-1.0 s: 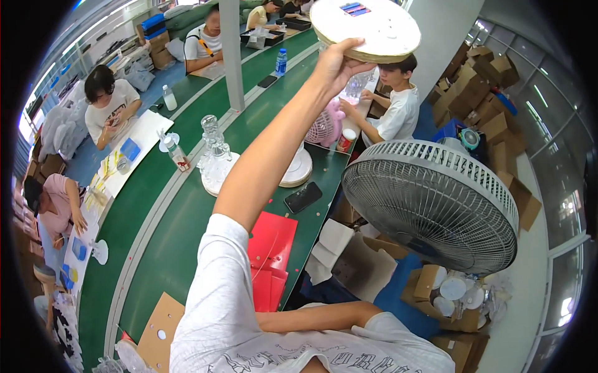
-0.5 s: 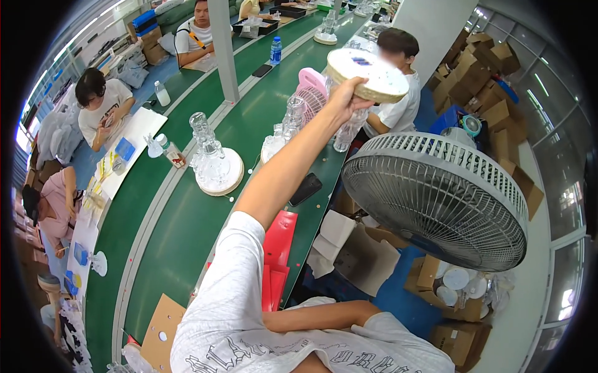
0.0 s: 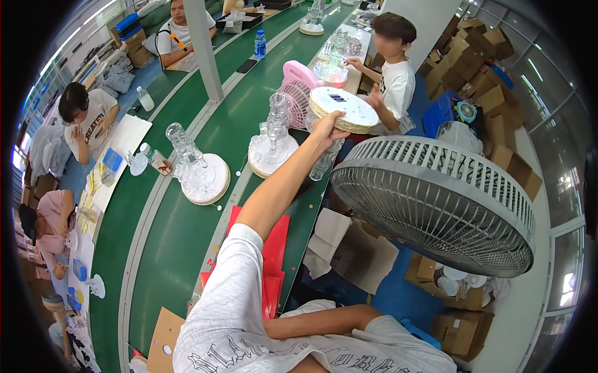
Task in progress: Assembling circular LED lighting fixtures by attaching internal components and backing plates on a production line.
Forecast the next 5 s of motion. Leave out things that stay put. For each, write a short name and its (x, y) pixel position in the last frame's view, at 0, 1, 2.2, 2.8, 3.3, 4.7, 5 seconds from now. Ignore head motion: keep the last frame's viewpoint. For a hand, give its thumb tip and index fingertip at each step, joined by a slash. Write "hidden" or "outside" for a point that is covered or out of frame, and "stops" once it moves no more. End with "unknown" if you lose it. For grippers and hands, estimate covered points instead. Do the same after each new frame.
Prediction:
clear crystal lamp with round white base: (342, 112) (410, 60) hidden hidden hidden hidden hidden
brown cardboard backing plate with holes: (165, 340) (165, 340) outside stops
left hand: (344, 112)/(343, 115) (310, 137)/(309, 138) outside outside outside outside outside
right hand: (233, 344)/(218, 330) (216, 342)/(204, 331) outside outside outside outside outside

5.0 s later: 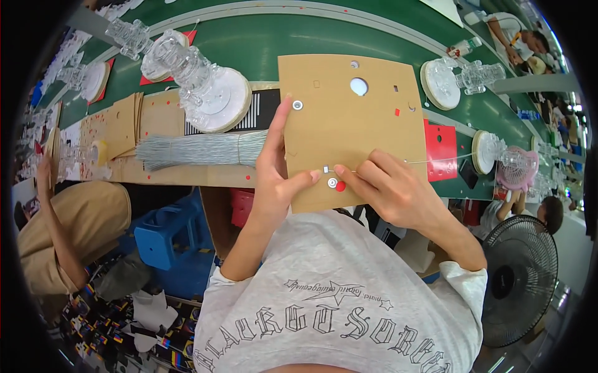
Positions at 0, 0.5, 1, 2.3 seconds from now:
thin silver wire tie: (411, 162) (407, 166) (410, 167) (389, 169)
right hand: (366, 194)/(342, 166) (362, 194)/(338, 167) (360, 190)/(343, 166) (356, 179)/(342, 164)

